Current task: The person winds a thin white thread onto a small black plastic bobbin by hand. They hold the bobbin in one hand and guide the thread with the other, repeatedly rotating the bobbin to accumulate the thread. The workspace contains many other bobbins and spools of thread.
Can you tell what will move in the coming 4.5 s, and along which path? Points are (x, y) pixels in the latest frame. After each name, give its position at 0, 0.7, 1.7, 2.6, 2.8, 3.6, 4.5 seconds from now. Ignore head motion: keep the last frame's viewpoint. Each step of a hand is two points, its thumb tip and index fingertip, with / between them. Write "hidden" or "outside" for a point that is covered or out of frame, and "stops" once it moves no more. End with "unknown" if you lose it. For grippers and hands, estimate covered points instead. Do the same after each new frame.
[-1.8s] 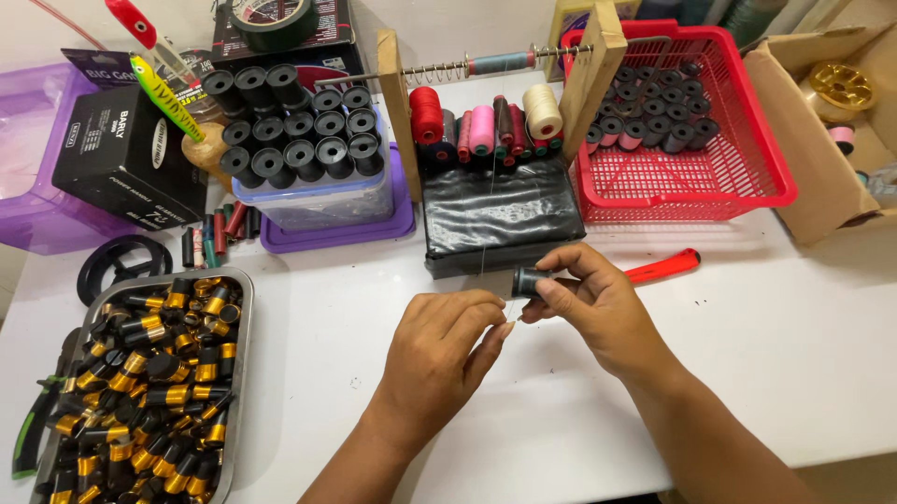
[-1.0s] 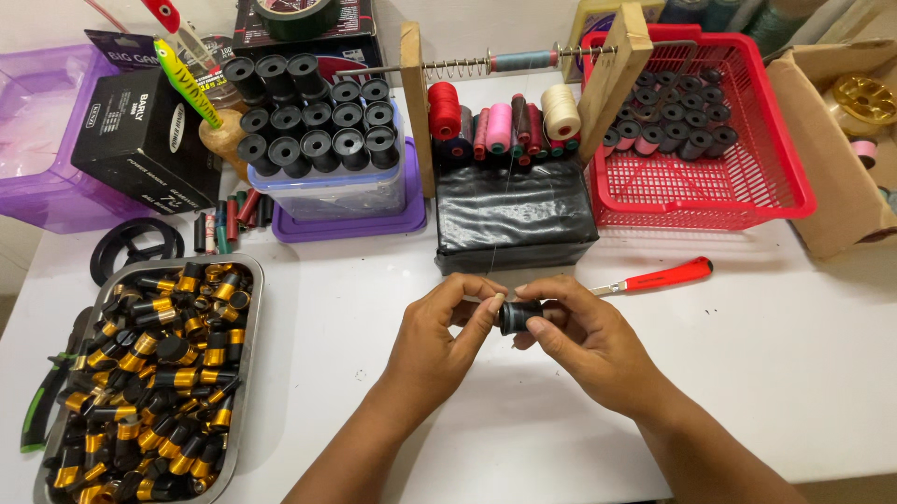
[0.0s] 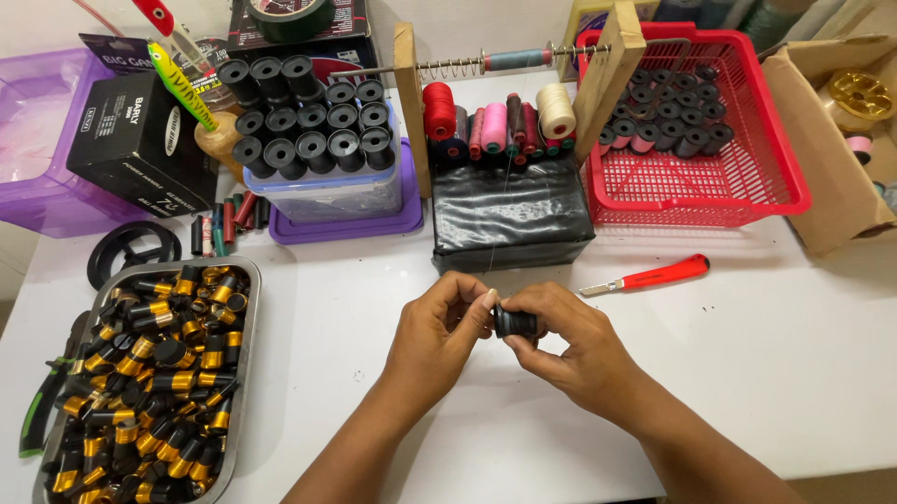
small black plastic bobbin: (514, 322) (538, 300) (526, 308) (524, 309) (519, 309) (524, 310) (536, 315)
thin white thread: (491, 260) (512, 248) (507, 256) (504, 262) (502, 263) (501, 259) (504, 255)
left hand: (492, 299)/(487, 311) (501, 324)/(514, 273) (510, 319)/(512, 298) (510, 316)/(512, 304) (504, 310)/(507, 316) (509, 316)/(511, 310) (521, 334)/(520, 294)
right hand: (512, 341)/(503, 309) (539, 320)/(529, 278) (519, 331)/(515, 288) (521, 327)/(513, 292) (514, 335)/(508, 290) (520, 334)/(510, 289) (536, 334)/(524, 298)

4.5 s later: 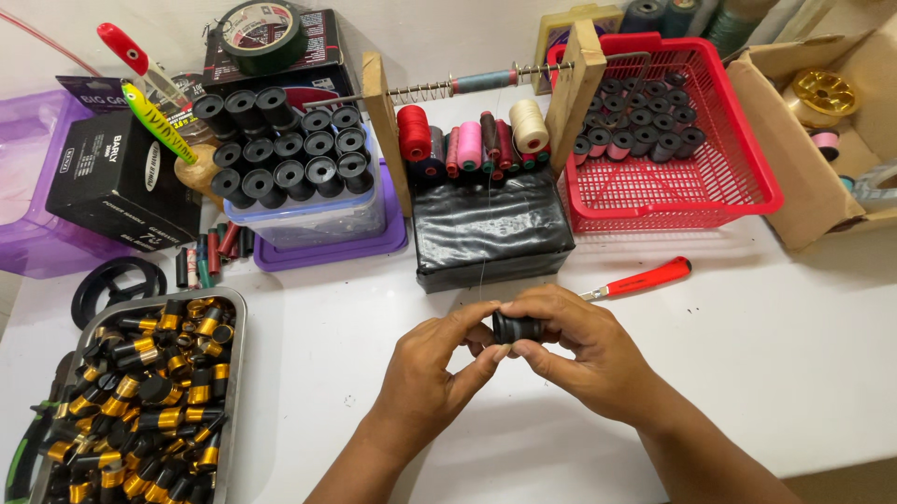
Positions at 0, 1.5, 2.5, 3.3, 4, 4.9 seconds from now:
small black plastic bobbin: (517, 329) (500, 318) (515, 301) (508, 303) (500, 312) (499, 320)
thin white thread: (482, 272) (480, 272) (487, 268) (487, 270) (460, 273) (458, 271)
left hand: (503, 349)/(500, 309) (479, 317)/(488, 349) (498, 339)/(502, 333) (487, 328)/(493, 326) (474, 319)/(480, 322) (465, 316)/(468, 312)
right hand: (518, 348)/(504, 312) (513, 339)/(496, 302) (511, 315)/(504, 287) (511, 321)/(500, 287) (508, 330)/(489, 294) (500, 338)/(489, 310)

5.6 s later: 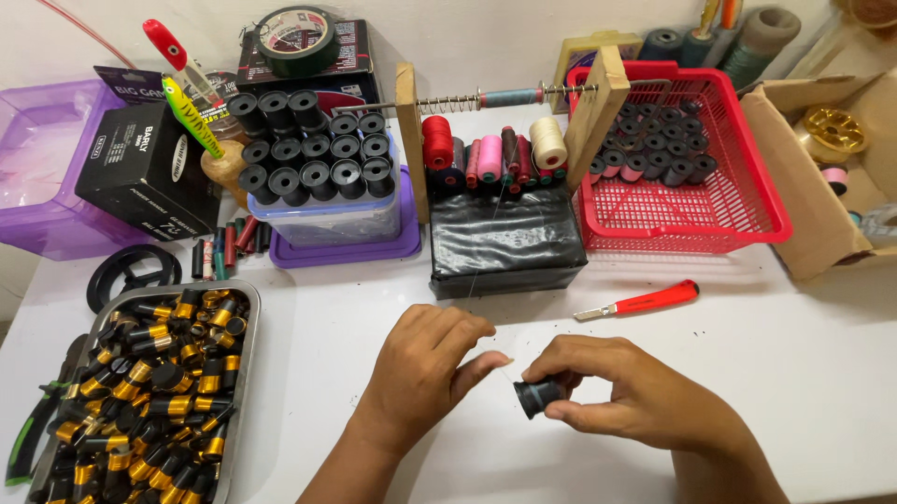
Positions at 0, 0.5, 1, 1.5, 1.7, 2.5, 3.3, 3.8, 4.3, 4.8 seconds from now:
small black plastic bobbin: (540, 396) (608, 449) (697, 267) (634, 246) (598, 261) (504, 351) (510, 366) (582, 395) (629, 332) (622, 281)
thin white thread: (502, 368) (518, 368) (559, 314) (558, 333) (543, 332) (461, 331) (464, 333) (508, 345) (544, 338) (548, 334)
left hand: (507, 358)/(486, 336) (458, 309)/(464, 275) (503, 338)/(504, 328) (523, 366)/(524, 363) (507, 364)/(507, 361) (423, 305)/(423, 301) (420, 291)/(417, 289) (451, 311)/(442, 308) (530, 380)/(489, 360) (520, 359)/(516, 322)
right hand: (543, 414)/(525, 388) (639, 468)/(596, 418) (735, 277)/(711, 251) (653, 252)/(650, 239) (607, 263)/(607, 250) (512, 365)/(505, 342) (519, 376)/(506, 349) (613, 400)/(586, 368) (667, 331)/(640, 304) (658, 276)/(634, 264)

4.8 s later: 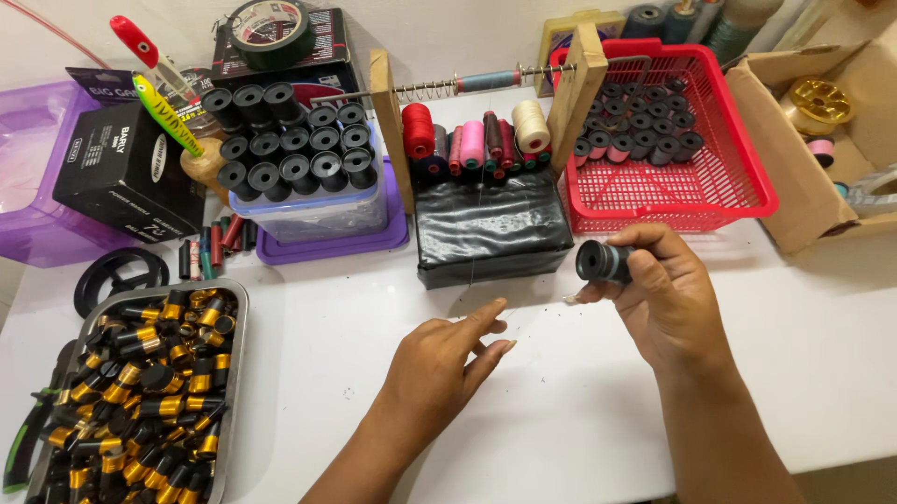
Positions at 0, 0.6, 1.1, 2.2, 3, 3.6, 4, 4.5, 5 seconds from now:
small black plastic bobbin: (604, 263) (564, 255) (494, 328) (550, 395) (624, 334) (616, 248) (602, 239) (580, 247) (511, 299)
thin white thread: (533, 319) (528, 323) (461, 322) (483, 353) (526, 323) (528, 321) (527, 323) (528, 323) (476, 322)
left hand: (507, 346)/(501, 309) (508, 351)/(505, 353) (435, 309)/(436, 305) (451, 324)/(435, 326) (499, 344)/(466, 334) (504, 351)/(491, 354) (506, 354)/(501, 348) (500, 355)/(495, 357) (447, 330)/(448, 332)
right hand: (639, 256)/(616, 245) (578, 252)/(576, 243) (497, 339)/(498, 318) (570, 404)/(555, 373) (660, 338)/(635, 308) (643, 249)/(630, 235) (624, 236)/(616, 227) (597, 242)/(591, 235) (514, 307)/(516, 286)

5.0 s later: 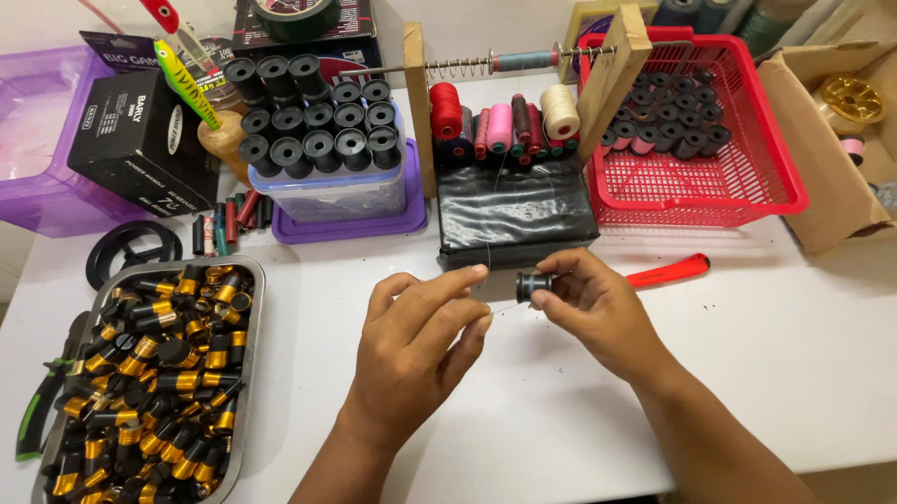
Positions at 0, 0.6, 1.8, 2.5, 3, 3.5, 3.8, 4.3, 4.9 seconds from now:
small black plastic bobbin: (534, 287) (508, 320) (563, 394) (657, 271) (624, 237) (538, 280) (500, 331) (506, 367) (587, 450)
thin white thread: (503, 308) (470, 305) (491, 331) (562, 295) (566, 303) (505, 301) (467, 313) (463, 319) (507, 359)
left hand: (480, 314)/(480, 317) (440, 279)/(441, 280) (442, 281)/(437, 284) (527, 321)/(513, 324) (543, 333)/(536, 335) (480, 309)/(477, 305) (443, 287)/(444, 285) (436, 274)/(432, 272) (451, 278)/(452, 249)
right hand: (537, 296)/(540, 274) (516, 339)/(507, 312) (584, 406)/(567, 373) (696, 286)/(679, 255) (650, 240)/(644, 227) (547, 288)/(548, 270) (509, 342)/(507, 324) (520, 381)/(507, 355) (611, 469)/(591, 432)

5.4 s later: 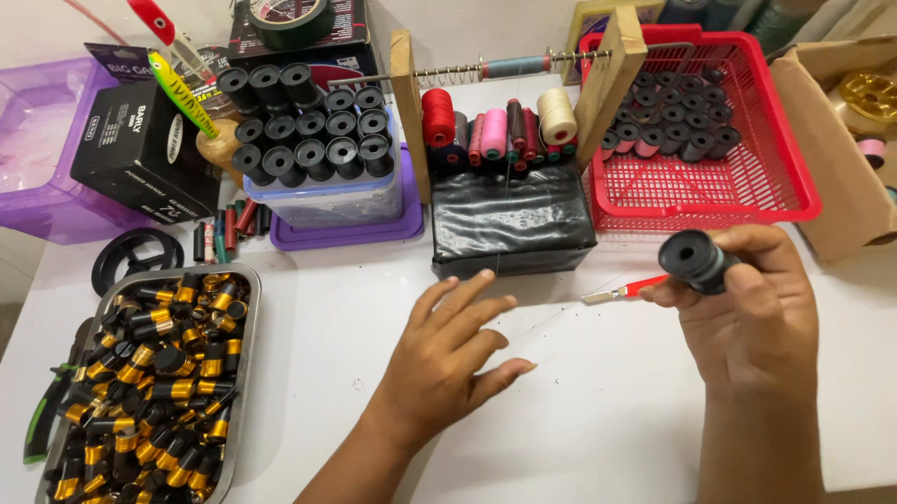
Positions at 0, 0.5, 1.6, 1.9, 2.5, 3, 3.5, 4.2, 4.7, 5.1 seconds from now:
small black plastic bobbin: (698, 262) (645, 238) (503, 325) (493, 357) (521, 424) (602, 415) (663, 267) (625, 251) (611, 250) (540, 288)
thin white thread: (548, 322) (553, 330) (464, 326) (449, 329) (467, 357) (523, 347) (559, 309) (537, 318) (544, 320) (503, 313)
left hand: (533, 362)/(497, 352) (540, 372)/(521, 366) (431, 312)/(430, 307) (412, 292)/(411, 291) (430, 295)/(423, 294) (479, 306)/(464, 269) (531, 350)/(510, 328) (519, 356)/(513, 338) (519, 359)/(509, 363) (474, 329)/(468, 327)
right hand: (734, 271)/(725, 248) (676, 237)/(669, 229) (511, 340)/(505, 313) (506, 374)/(494, 346) (538, 442)/(524, 409) (633, 430)/(609, 388) (695, 274)/(686, 251) (650, 256)/(645, 238) (623, 256)/(625, 239) (545, 301)/(548, 279)

